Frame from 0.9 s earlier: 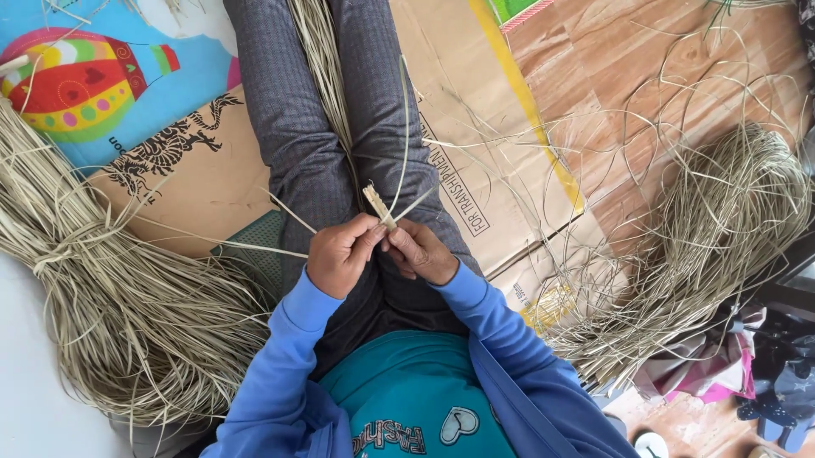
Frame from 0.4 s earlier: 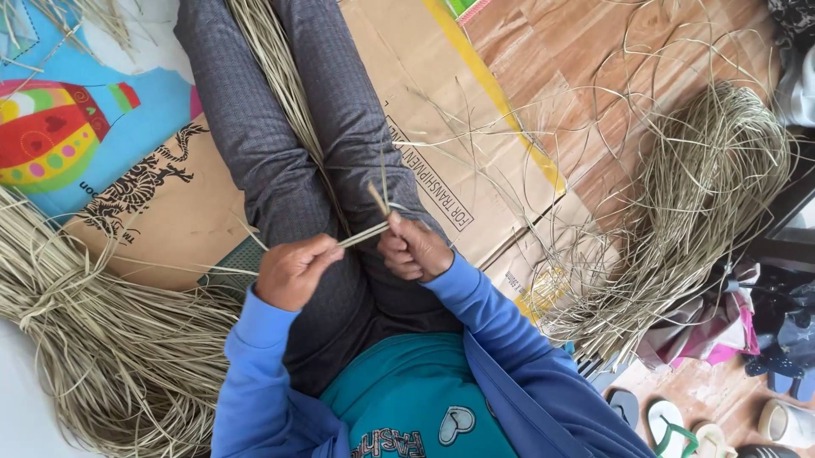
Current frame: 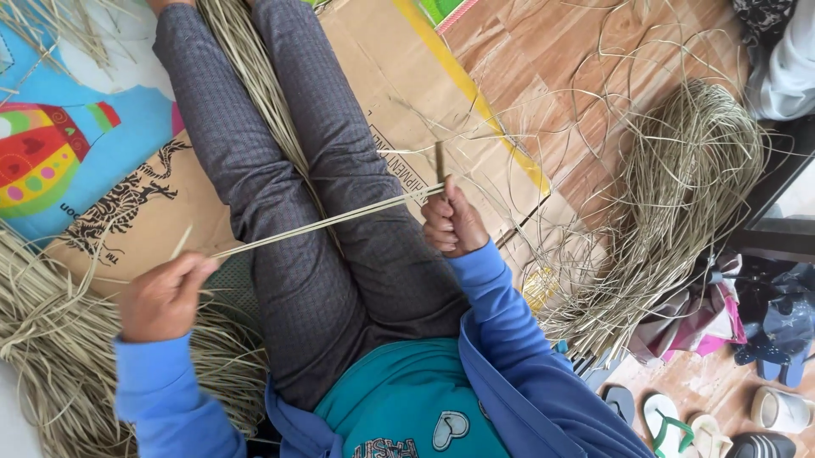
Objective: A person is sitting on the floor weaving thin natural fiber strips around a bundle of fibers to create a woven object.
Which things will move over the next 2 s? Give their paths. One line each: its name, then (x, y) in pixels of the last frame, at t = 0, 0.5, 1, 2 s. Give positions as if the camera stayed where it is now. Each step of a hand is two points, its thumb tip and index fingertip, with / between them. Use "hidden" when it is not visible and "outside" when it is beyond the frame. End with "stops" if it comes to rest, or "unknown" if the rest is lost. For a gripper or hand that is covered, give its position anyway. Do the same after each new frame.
small wooden fiber-splitting tool: (439, 164) (390, 189) (370, 200) (386, 191)
thin pale fiber strip: (329, 221) (321, 200) (371, 222) (366, 219)
left hand: (209, 264)/(208, 262) (230, 243)/(227, 193) (369, 228)/(366, 225) (354, 225)/(351, 227)
right hand: (455, 180)/(453, 215) (399, 206)/(400, 223) (378, 214)/(390, 243) (402, 203)/(407, 236)

